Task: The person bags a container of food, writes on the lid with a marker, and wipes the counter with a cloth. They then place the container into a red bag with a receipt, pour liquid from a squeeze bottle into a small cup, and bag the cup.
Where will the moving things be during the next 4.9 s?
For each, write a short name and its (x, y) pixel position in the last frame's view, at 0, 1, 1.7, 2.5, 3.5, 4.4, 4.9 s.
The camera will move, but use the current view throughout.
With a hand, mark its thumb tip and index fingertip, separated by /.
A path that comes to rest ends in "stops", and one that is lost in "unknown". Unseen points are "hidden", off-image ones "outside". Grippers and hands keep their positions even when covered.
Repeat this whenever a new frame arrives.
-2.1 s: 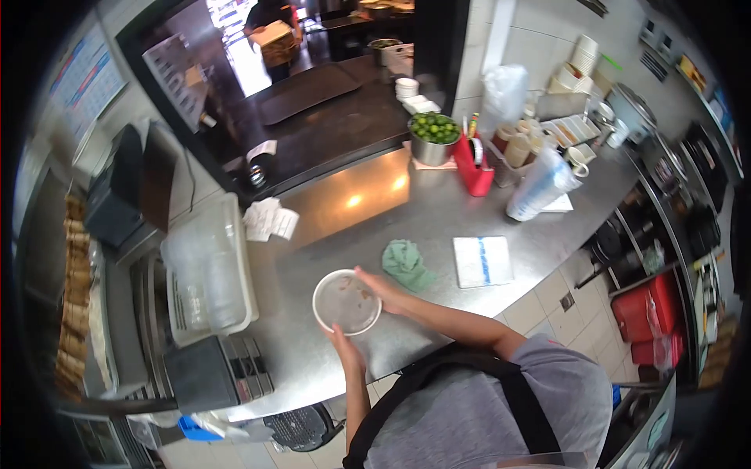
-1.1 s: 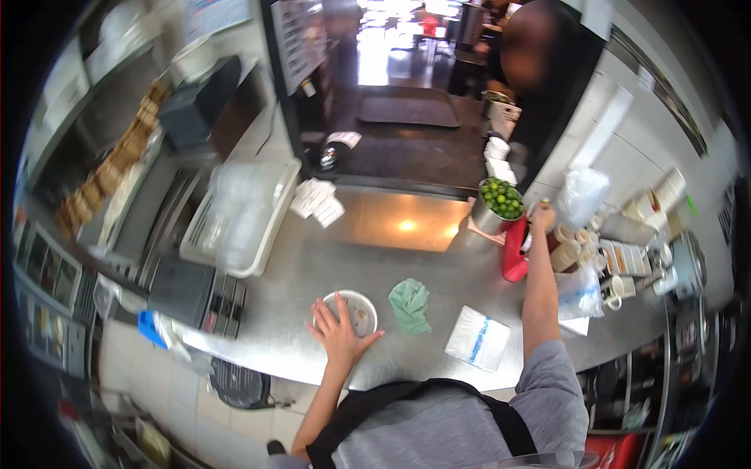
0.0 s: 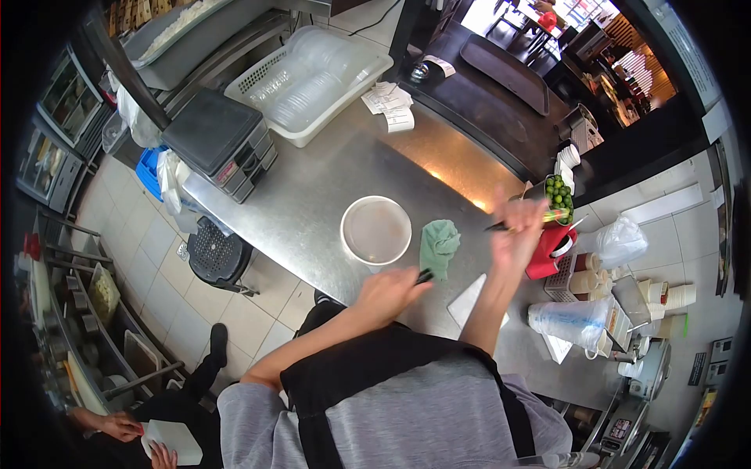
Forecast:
yellow marker: (528, 219) (388, 206) (391, 202) (396, 199) (398, 196) (413, 194) (425, 238)
black marker cap: (424, 277) (327, 243) (327, 242) (328, 243) (328, 243) (350, 243) (390, 267)
left hand: (425, 280)/(411, 275) (354, 251)/(338, 248) (353, 251)/(339, 248) (354, 251)/(339, 248) (353, 250)/(337, 247) (357, 249)/(344, 246) (401, 272)/(378, 269)
right hand: (541, 203)/(518, 219) (362, 217)/(377, 221) (365, 213)/(379, 220) (372, 210)/(385, 216) (375, 206)/(388, 212) (376, 200)/(390, 210) (458, 208)/(467, 195)

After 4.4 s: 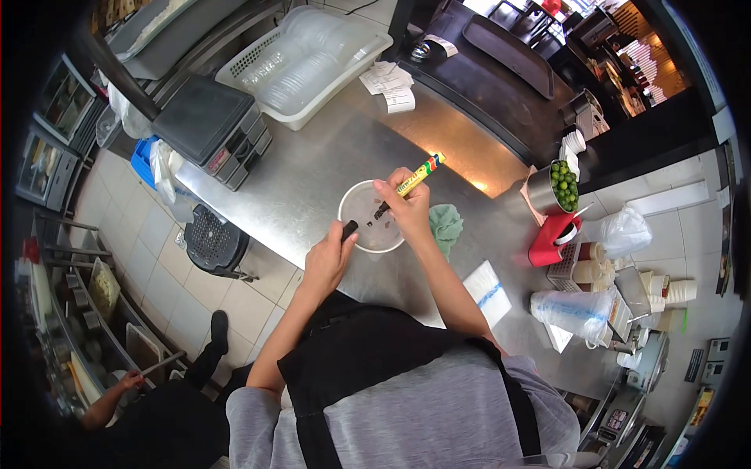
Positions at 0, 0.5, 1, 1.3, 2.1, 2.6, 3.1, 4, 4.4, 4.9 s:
yellow marker: (414, 179) (427, 228) (535, 246) (620, 260) (593, 224) (583, 220) stops
black marker cap: (349, 231) (390, 259) (492, 254) (606, 227) hidden hidden hidden hidden hidden hidden
left hand: (356, 237)/(342, 235) (402, 264)/(378, 261) (489, 379)/(497, 312) outside (477, 258)/(490, 240) (436, 255)/(440, 249) (424, 254)/(432, 244) (424, 260)/(434, 250) (432, 264)/(437, 256) (456, 249)/(455, 245)
right hand: (375, 186)/(390, 196) (464, 198)/(475, 184) (580, 240)/(583, 224) (632, 285)/(638, 279) (599, 226)/(607, 218) (495, 220)/(499, 213) (441, 237)/(448, 235) (443, 233)/(444, 233) (441, 236)/(444, 229) (533, 319)/(533, 314)

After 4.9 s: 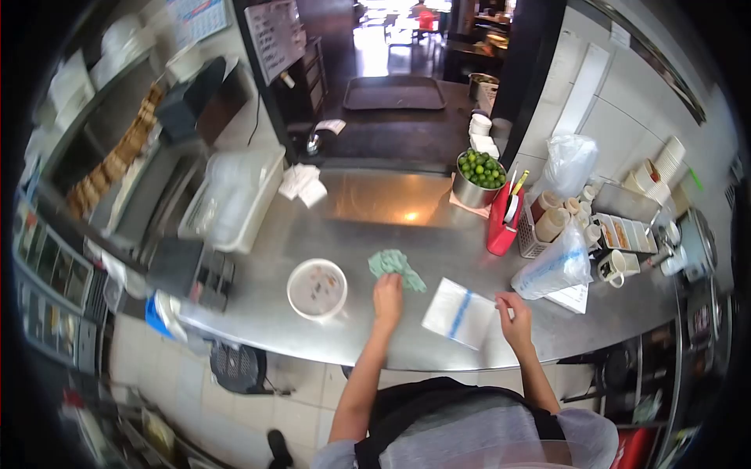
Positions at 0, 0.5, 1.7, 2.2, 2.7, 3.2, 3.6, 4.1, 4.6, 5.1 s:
red carrier bag: hidden hidden (428, 370) hidden hidden hidden hidden hidden (441, 437) (451, 395)
left hand: (402, 283)/(399, 280) (472, 385)/(469, 373) unknown
right hand: (500, 302)/(498, 297) (537, 344)/(541, 324) (534, 345)/(534, 328) (534, 345)/(534, 326) (534, 346)/(536, 326) (534, 347)/(536, 326) (534, 346)/(535, 326) (534, 346)/(535, 326) (536, 350)/(539, 329) (483, 408)/(469, 398)

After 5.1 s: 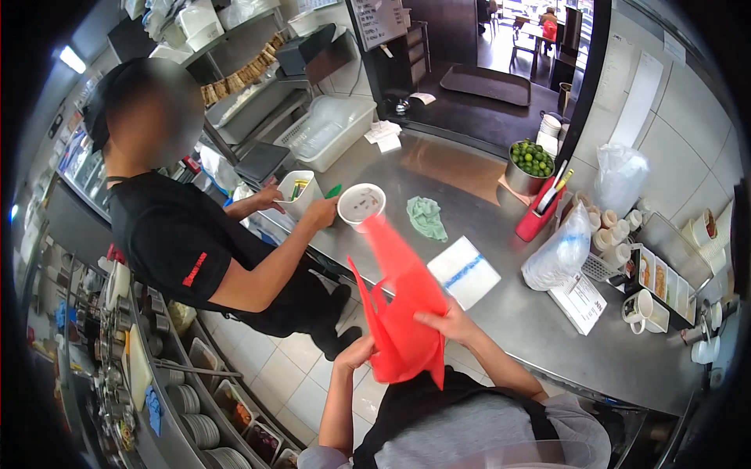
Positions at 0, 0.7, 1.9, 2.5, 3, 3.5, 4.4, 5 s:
green cloth: (426, 218) (421, 215) (480, 214) stops
red carrier bag: (402, 307) (337, 362) (383, 344) (389, 340) (435, 312) (449, 341) (434, 289) (414, 279)
left hand: (380, 332)/(394, 328) (314, 369)/(312, 366) (341, 333)/(336, 343) (315, 352)/(311, 361) (424, 360)/(424, 359) (393, 394)/(405, 377) (372, 308)/(377, 288) (364, 302)/(361, 283)
right hand: (414, 321)/(410, 310) (414, 229)/(412, 211) (406, 301)/(401, 295) (479, 317)/(480, 308) (496, 316)/(507, 287) (534, 302)/(538, 298) (496, 273)/(503, 239) (382, 201)/(389, 211)

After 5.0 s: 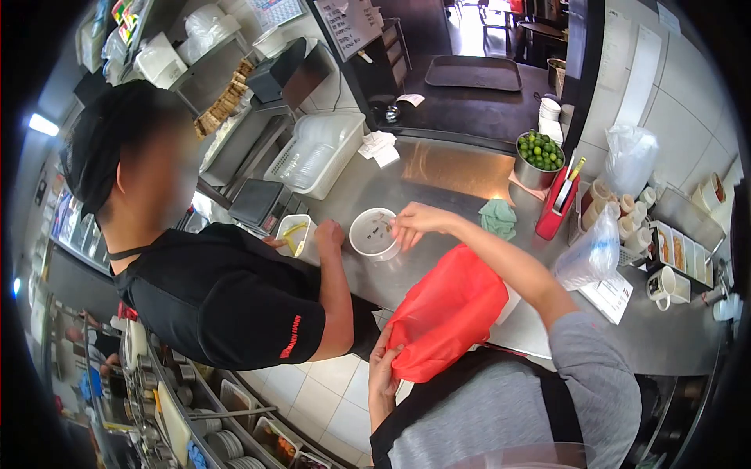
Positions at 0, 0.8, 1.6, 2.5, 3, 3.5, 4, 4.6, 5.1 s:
round white lidded food container: (375, 233) (424, 297) (446, 258) (423, 245) (413, 232) (410, 244) stops
red carrier bag: (448, 312) (478, 327) (434, 282) (427, 264) (422, 256) (419, 256) (429, 261) stops
flat white printed takeout box: (610, 295) (610, 295) (610, 295) (610, 295) (610, 295) (610, 295) (610, 295) (621, 297) (656, 262)
left hand: (402, 347)/(393, 324) (413, 342)/(407, 316) (442, 303)/(439, 298) (445, 292)/(448, 275) (442, 289)/(447, 276) (443, 294)/(442, 291) (560, 330)/(566, 308) (557, 331)/(560, 315) (401, 295)/(391, 298)
right hand: (400, 233)/(408, 242) (457, 278)/(454, 278) (462, 240)/(470, 243) (447, 231)/(444, 233) (437, 229)/(439, 230) (451, 255)/(444, 250) (632, 301)/(629, 305) (635, 313)/(639, 309) (681, 279)/(678, 265)

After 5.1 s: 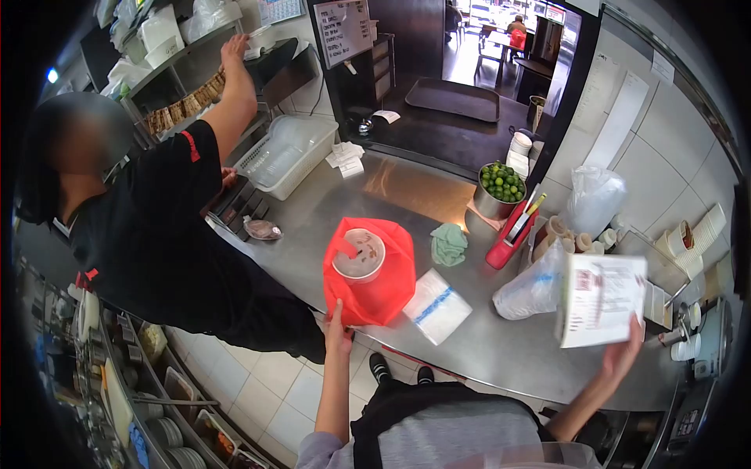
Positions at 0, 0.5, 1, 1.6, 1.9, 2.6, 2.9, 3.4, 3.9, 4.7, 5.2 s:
red carrier bag: (370, 273) (322, 279) (349, 258) (386, 240) (413, 222) (393, 192) (388, 200) (380, 211) (415, 207) (462, 84) (461, 76)
flat white printed takeout box: (602, 300) (360, 258) (364, 253) hidden hidden (392, 209) (387, 211) (386, 223) hidden hidden hidden
small white paper receipt: (662, 67) (662, 67) (662, 67) (662, 67) (662, 67) (665, 71) (616, 13) hidden hidden hidden hidden
left hand: (341, 303)/(332, 305) (301, 290)/(304, 287) (310, 245)/(309, 235) (284, 226)/(311, 220) (312, 197)/(342, 191) (357, 228)/(361, 213) (357, 234)/(360, 217) (356, 241)/(356, 230) (402, 185)/(401, 179) (451, 58)/(452, 70) (449, 215)/(455, 212)
right hand: (630, 318)/(629, 304) (389, 236)/(384, 237) (389, 223)/(389, 230) (385, 158)/(379, 155) (396, 129)/(388, 125) (648, 81)/(654, 77) (601, 40)/(617, 34) (429, 262)/(426, 243) (401, 186)/(390, 181) (629, 166)/(632, 143) (685, 214)/(697, 184)

